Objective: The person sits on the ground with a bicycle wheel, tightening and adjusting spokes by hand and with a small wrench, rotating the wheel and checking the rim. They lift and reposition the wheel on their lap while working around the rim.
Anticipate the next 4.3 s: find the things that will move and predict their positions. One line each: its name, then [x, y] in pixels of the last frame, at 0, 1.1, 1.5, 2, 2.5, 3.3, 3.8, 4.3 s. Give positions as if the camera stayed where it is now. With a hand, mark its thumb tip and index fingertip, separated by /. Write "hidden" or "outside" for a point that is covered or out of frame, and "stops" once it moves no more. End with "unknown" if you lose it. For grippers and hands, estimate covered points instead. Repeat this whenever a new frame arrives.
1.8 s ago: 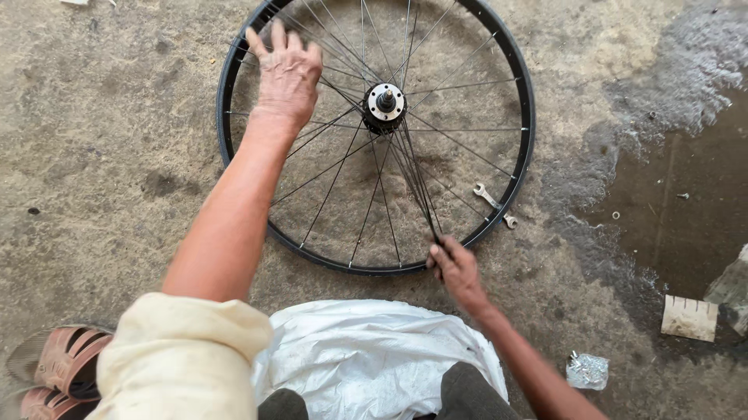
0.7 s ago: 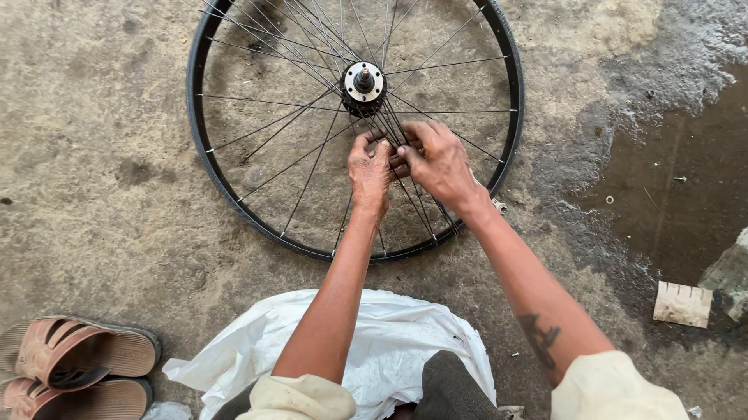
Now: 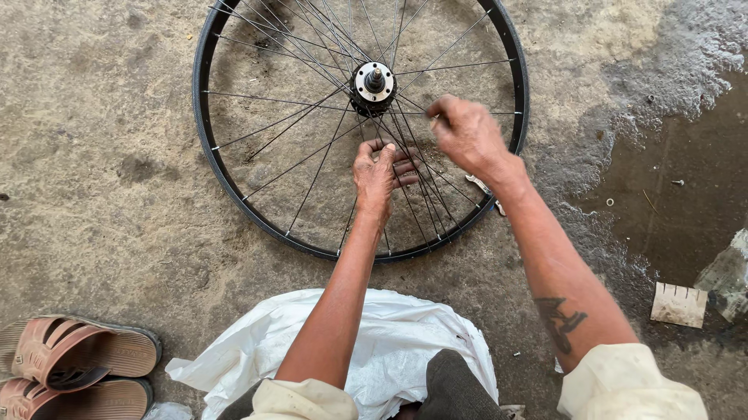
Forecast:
black spoked bicycle wheel: [363, 98] [360, 98] [357, 98] [357, 106] [356, 113] [358, 105] [361, 98] [360, 98]
left hand: [389, 144]/[389, 142] [353, 174]/[352, 170] [418, 177]/[414, 191] [416, 184]/[415, 194] [421, 183]/[421, 192] [422, 183]/[418, 185] [398, 185]/[399, 173] [341, 152]/[341, 147]
right hand: [439, 117]/[436, 114] [434, 168]/[429, 161] [424, 177]/[421, 175] [424, 179]/[418, 173] [423, 178]/[418, 173] [429, 180]/[423, 170] [417, 201]/[408, 188] [425, 198]/[422, 188]

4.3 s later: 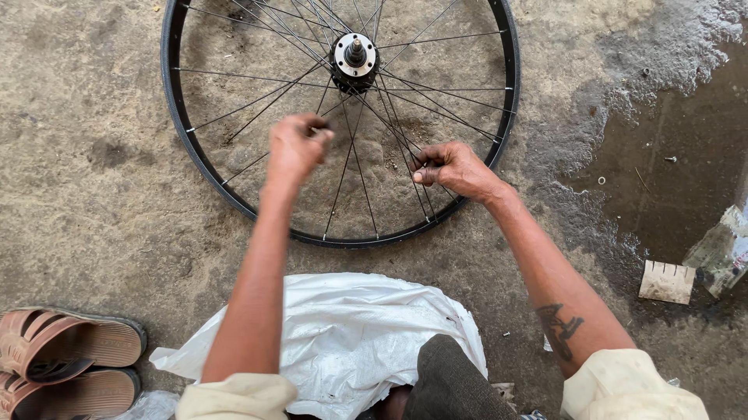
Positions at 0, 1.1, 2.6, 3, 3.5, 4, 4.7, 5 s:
black spoked bicycle wheel: [344, 75] [337, 75] [359, 90] [383, 175] [404, 217] [398, 218] [408, 235] [408, 232]
small clear bag of spoke nipples: [547, 343] hidden hidden hidden [590, 357] [571, 346] [590, 350] [589, 347]
left hand: [326, 133]/[326, 127] [436, 222]/[433, 215] [463, 171]/[460, 179] [462, 227]/[457, 242] [430, 257]/[429, 266] [399, 278]/[391, 285] [416, 302]/[407, 306] [424, 304]/[417, 310]
right hand: [413, 179]/[410, 169] [406, 186]/[418, 184] [522, 173]/[535, 153] [676, 268]/[656, 242] [562, 340]/[563, 332] [528, 325]/[552, 298] [527, 314]/[531, 301] [519, 312]/[527, 299]

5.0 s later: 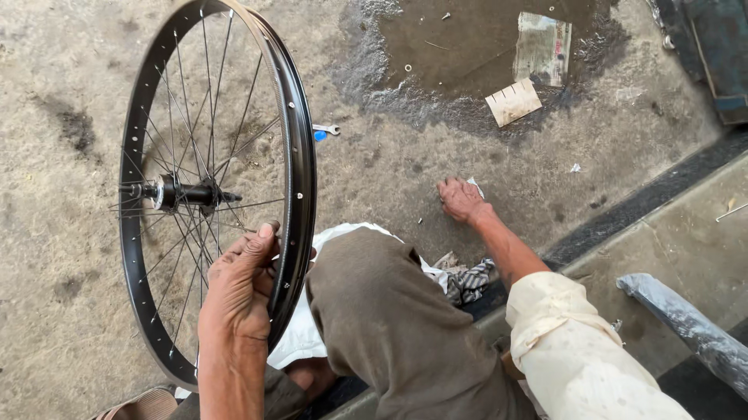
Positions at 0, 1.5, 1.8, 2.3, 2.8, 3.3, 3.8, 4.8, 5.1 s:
black spoked bicycle wheel: [215, 194] [157, 203] [186, 220] [192, 228] [206, 222] [210, 224] [208, 224] [203, 229] [179, 235]
left hand: [264, 229]/[272, 237] [225, 173]/[237, 183] [257, 184]/[271, 193] [281, 193]/[287, 192] [307, 187]/[308, 190] [312, 191]/[314, 193] [305, 191]/[308, 194] [300, 190]/[309, 201] [243, 194]/[250, 181]
right hand: [442, 201]/[441, 188] [448, 122]/[441, 109] [346, 187]/[329, 170] [328, 206]/[322, 191] [347, 204]/[345, 190] [346, 210]/[344, 201] [341, 211]/[339, 202] [320, 198]/[324, 191] [292, 201]/[298, 194]

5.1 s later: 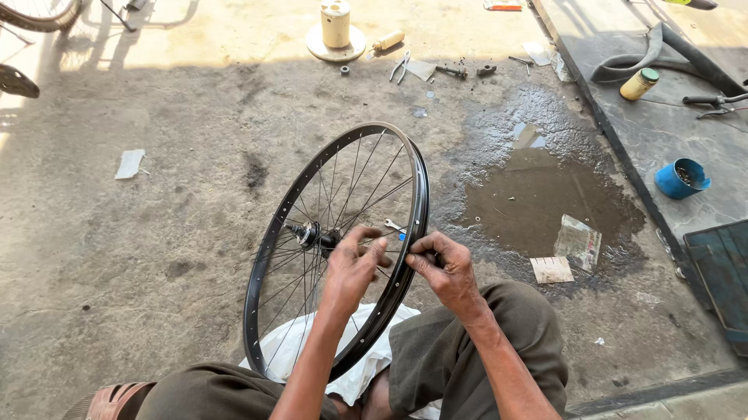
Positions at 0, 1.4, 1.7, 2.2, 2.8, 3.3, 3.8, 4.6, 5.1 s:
black spoked bicycle wheel: [334, 249] [332, 250] [332, 251] [334, 250] [334, 252] [335, 251] [337, 249] [332, 225] [328, 221]
left hand: [385, 240]/[387, 236] [404, 238]/[419, 250] [405, 243]/[419, 247] [406, 239]/[423, 246] [409, 239]/[423, 244] [410, 244]/[423, 249] [419, 231]/[434, 246] [371, 235]/[380, 251] [374, 234]/[379, 241]
right hand: [408, 257]/[414, 254] [422, 255]/[422, 248] [421, 255]/[423, 248] [422, 256]/[421, 247] [439, 244]/[429, 236] [440, 243]/[431, 236] [443, 238]/[438, 232] [427, 191]/[422, 187] [415, 174]/[409, 172]

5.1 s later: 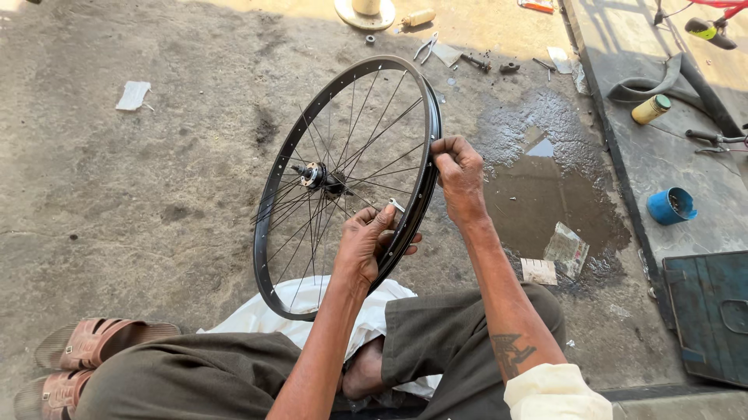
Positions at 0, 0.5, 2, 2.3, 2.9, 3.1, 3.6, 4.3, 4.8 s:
black spoked bicycle wheel: [345, 187] [340, 178] [335, 185] [317, 182] [306, 193] [305, 194] [308, 198] [300, 197] [293, 195]
left hand: [390, 206]/[391, 214] [387, 204]/[387, 207] [384, 177]/[382, 178] [352, 178]/[353, 179] [351, 210]/[349, 203] [357, 212]/[356, 204] [368, 211]/[368, 203] [355, 195]/[373, 193] [348, 184]/[373, 188]
right hand: [438, 154]/[432, 151] [427, 141]/[418, 138] [431, 192]/[430, 184] [400, 189]/[399, 179] [370, 227]/[373, 216] [374, 228]/[376, 217] [382, 222]/[383, 218] [372, 209]/[376, 202] [366, 200]/[370, 192]

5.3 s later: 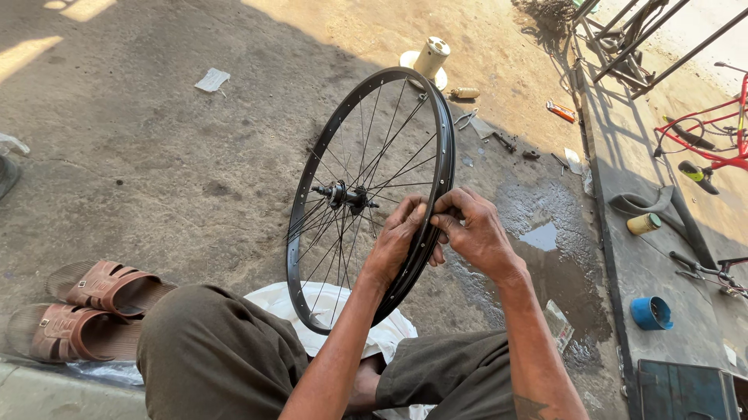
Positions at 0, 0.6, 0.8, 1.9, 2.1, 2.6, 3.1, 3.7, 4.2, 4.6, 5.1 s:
black spoked bicycle wheel: [367, 201] [373, 204] [374, 207] [378, 203] [384, 207] [395, 234] [411, 256] [412, 258] [396, 184] [400, 195] [391, 202]
white plastic sack: [327, 317] [327, 317] [327, 317] [327, 317] [327, 317] [327, 317] [327, 317] [327, 317] [327, 317] [327, 317] [331, 333]
left hand: [423, 201]/[438, 211] [421, 204]/[432, 211] [423, 206]/[434, 223] [443, 217]/[454, 229] [458, 228]/[463, 235] [379, 241]/[372, 242] [376, 277]/[368, 283] [361, 278]/[359, 274] [339, 210]/[337, 201] [255, 278]/[242, 278] outside
right hand: [434, 220]/[438, 214] [434, 217]/[438, 205] [451, 148]/[455, 135] [446, 149]/[455, 129] [463, 161]/[469, 142] [493, 202]/[499, 186] [515, 242]/[523, 227] [516, 242]/[526, 225] [473, 183]/[490, 169] [484, 201]/[501, 191] [470, 235]/[488, 233]

